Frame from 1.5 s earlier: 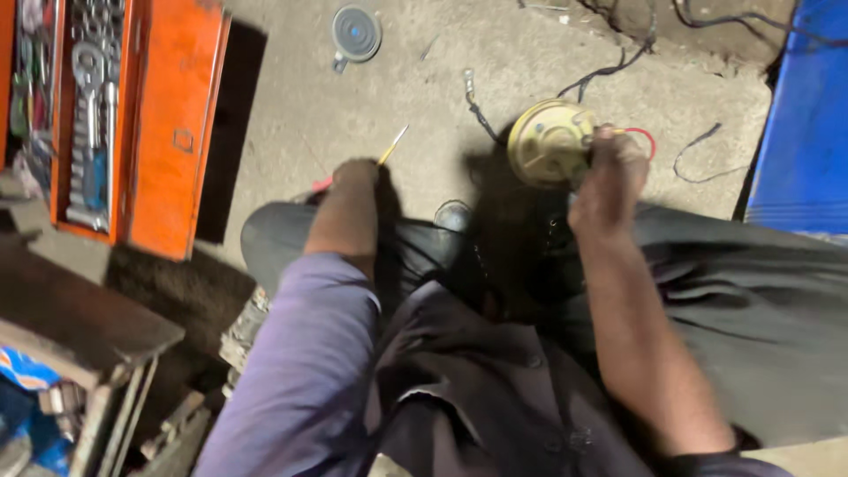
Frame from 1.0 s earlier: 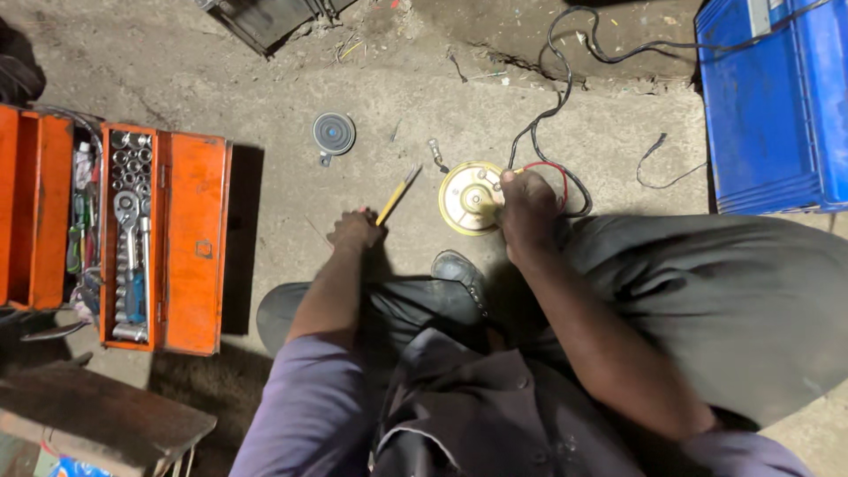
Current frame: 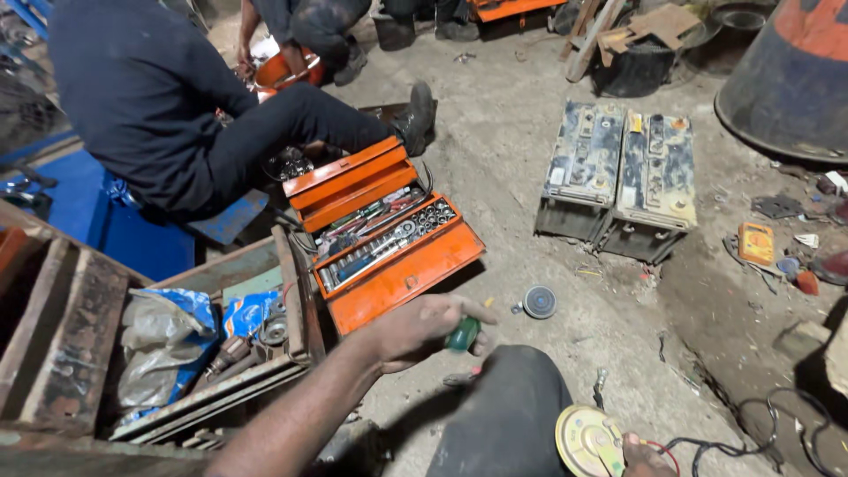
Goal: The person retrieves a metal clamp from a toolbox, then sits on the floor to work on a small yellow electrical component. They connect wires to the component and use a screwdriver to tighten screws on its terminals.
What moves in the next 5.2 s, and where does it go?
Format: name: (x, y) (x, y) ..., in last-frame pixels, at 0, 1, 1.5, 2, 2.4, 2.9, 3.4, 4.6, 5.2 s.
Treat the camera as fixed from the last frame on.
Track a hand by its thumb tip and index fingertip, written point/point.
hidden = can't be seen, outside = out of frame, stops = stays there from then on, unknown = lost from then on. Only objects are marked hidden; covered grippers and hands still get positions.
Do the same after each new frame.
round yellow metal horn: (591, 443) (571, 469) (571, 469) (569, 470) (571, 468) (573, 472) (570, 471) outside outside
green-handled screwdriver with yellow shaft: (470, 325) (565, 370) (559, 369) (538, 442) (549, 473) (587, 360) (573, 404) (598, 318) (537, 398)
red lead wire: (665, 452) (659, 475) (660, 475) outside outside outside outside outside outside
left hand: (464, 330)/(487, 325) (560, 308)/(521, 262) (547, 310)/(510, 259) outside/(576, 410) outside/(626, 443) (613, 422)/(611, 351) (562, 386)/(589, 329) (628, 328)/(626, 320) (590, 451)/(578, 441)
right hand: (623, 399)/(621, 409) (610, 454)/(604, 475) (610, 453)/(597, 463) (607, 452)/(598, 469) (610, 455)/(600, 466) (609, 459)/outside (603, 457)/(595, 475) outside outside

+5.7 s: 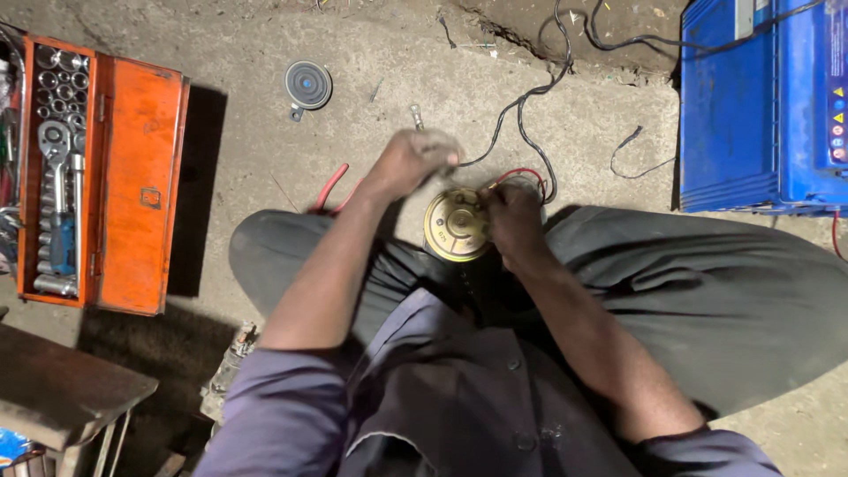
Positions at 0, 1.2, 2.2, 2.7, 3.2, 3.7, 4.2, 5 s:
round yellow metal horn: (460, 224) (449, 275) (456, 262) (469, 252) (465, 240) (461, 227) (457, 212) (429, 180)
red lead wire: (530, 171) (526, 187) (523, 196) (523, 218) (527, 206) (532, 193) (537, 180) (545, 194)
left hand: (457, 156)/(458, 151) (459, 215)/(459, 210) (457, 183)/(455, 178) (455, 181)/(449, 175) (456, 151)/(453, 151) (444, 132)/(445, 131) (464, 196)/(465, 197) (494, 169)/(491, 168)
right hand: (483, 192)/(480, 203) (488, 211)/(479, 218) (477, 217)/(482, 212) (468, 289)/(475, 283) (395, 177)/(401, 170) (409, 171)/(413, 163) (496, 196)/(499, 196) (498, 204)/(499, 207)

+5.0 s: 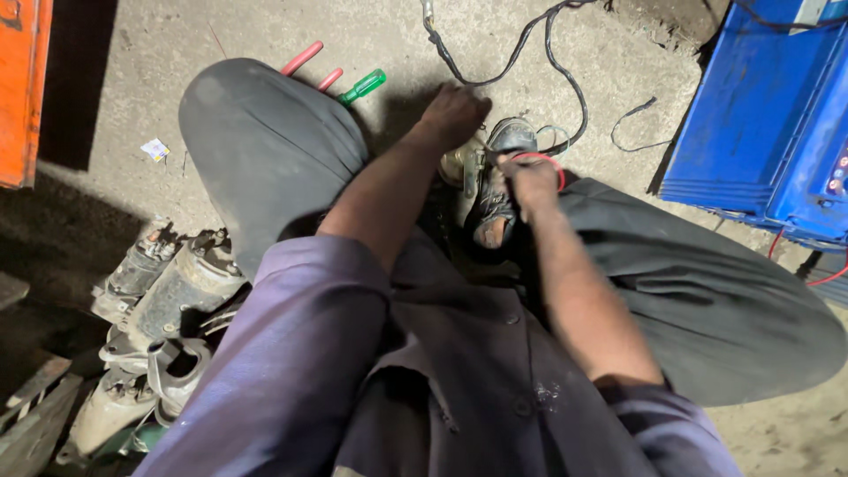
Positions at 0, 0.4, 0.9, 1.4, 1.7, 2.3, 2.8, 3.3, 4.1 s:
round yellow metal horn: (460, 166) (460, 166) (460, 166) (460, 166) (460, 166) (462, 128) (460, 111) (457, 107) (452, 108)
red lead wire: (546, 159) (520, 154) (541, 107) (540, 107) (572, 107) (554, 161) (542, 184) (548, 181) (557, 175)
thin brown lead wire: hidden hidden hidden hidden hidden (514, 160) (508, 170) (492, 168) (480, 167)
left hand: (496, 110)/(491, 108) (497, 115)/(494, 95) (505, 68)/(501, 64) (482, 44)/(478, 45) (454, 30)/(451, 35) (473, 106)/(465, 106) (481, 99)/(465, 90) (481, 102)/(465, 96) (484, 102)/(463, 103)
right hand: (490, 154)/(489, 158) (448, 171)/(460, 162) (502, 135)/(504, 130) (495, 101)/(497, 102) (536, 109)/(536, 111) (525, 86)/(529, 82) (495, 106)/(495, 101) (492, 105)/(496, 111) (495, 105)/(505, 112)

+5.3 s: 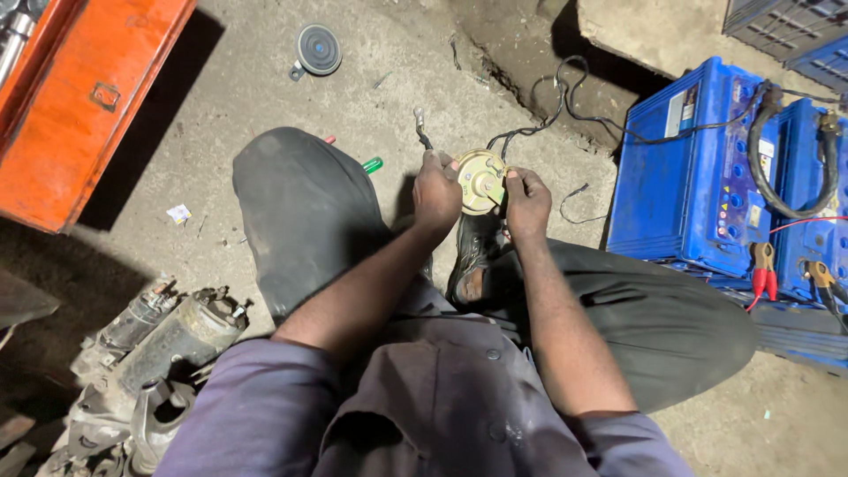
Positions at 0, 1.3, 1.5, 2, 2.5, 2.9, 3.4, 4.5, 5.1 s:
round yellow metal horn: (481, 183) (485, 178) (491, 180) (477, 191) (459, 200) (462, 201) (456, 201) (457, 193) (456, 192)
red lead wire: hidden hidden hidden (545, 219) (533, 225) (536, 232) (529, 229) stops
left hand: (453, 163)/(445, 162) (468, 150)/(466, 147) (474, 161)/(467, 158) (459, 175)/(447, 181) (447, 180)/(437, 183) (453, 191)/(443, 193) (446, 194)/(439, 195) (450, 187)/(440, 193) (449, 186)/(437, 187)
right hand: (511, 167)/(504, 167) (507, 156)/(505, 155) (512, 158)/(514, 155) (486, 164)/(489, 163) (463, 179)/(466, 179) (471, 183)/(475, 184) (462, 183)/(458, 180) (460, 177)/(457, 170) (461, 177)/(459, 170)

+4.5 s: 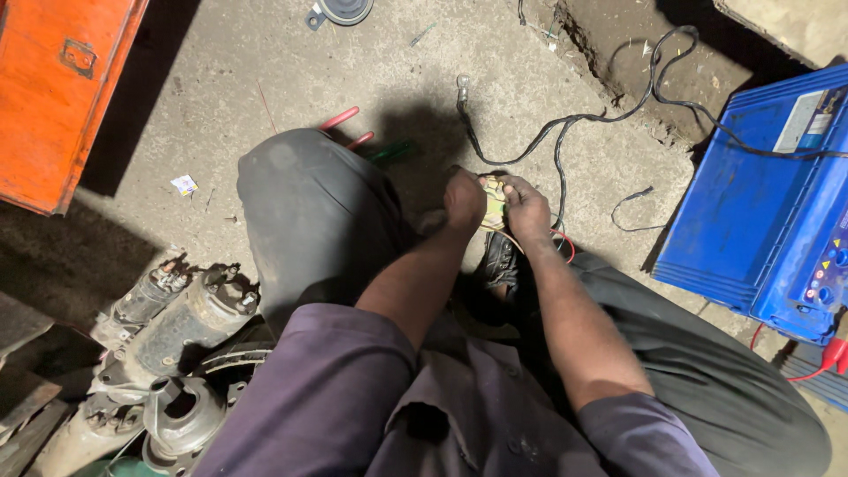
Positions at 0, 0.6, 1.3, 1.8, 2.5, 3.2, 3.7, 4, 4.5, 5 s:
green-handled screwdriver with yellow shaft: (383, 156) (383, 156) (383, 156) (383, 156) (422, 151) (415, 180) stops
thin brown lead wire: (504, 235) (503, 232) (502, 233) (488, 244) stops
left hand: (486, 172)/(474, 177) (486, 171)/(471, 169) (479, 169)/(474, 173) (449, 167)/(430, 163) (401, 88)/(401, 42) (371, 154)/(352, 127) (374, 155)/(358, 128) (371, 160)/(355, 134) stops
right hand: (500, 177)/(498, 166) (501, 176)/(500, 165) (501, 173)/(500, 161) (511, 168)/(513, 161) (513, 173)/(513, 166) (510, 174)/(510, 167) (509, 174)/(508, 168) (509, 174)/(509, 167) (511, 176)/(510, 169) (515, 174)/(515, 170)

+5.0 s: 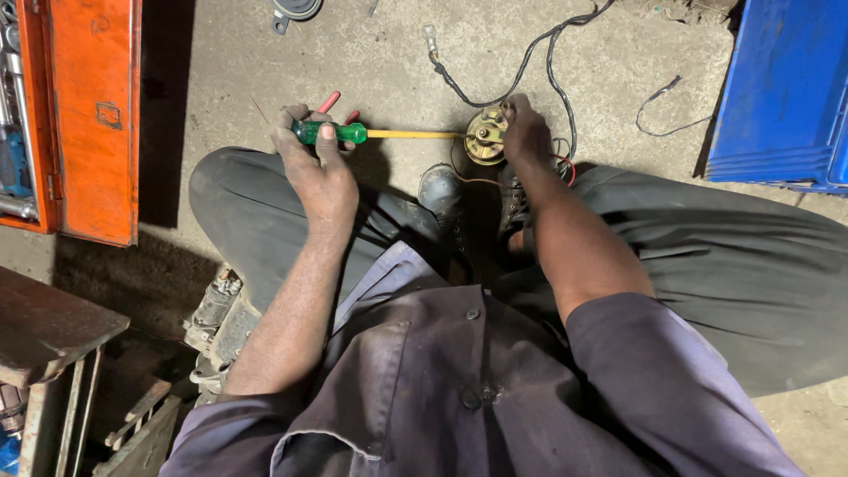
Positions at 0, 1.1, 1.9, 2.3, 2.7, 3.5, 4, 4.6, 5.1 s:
green-handled screwdriver with yellow shaft: (375, 134) (384, 138) (380, 136) (354, 107) (367, 77) (414, 89) stops
thin brown lead wire: (477, 179) (477, 179) (477, 179) (477, 179) (477, 179) (481, 150) stops
left hand: (324, 123)/(300, 102) (356, 117)/(327, 129) (346, 144)/(359, 127) (324, 116)/(329, 94) (368, 95)/(356, 88) (490, 100)/(484, 94) stops

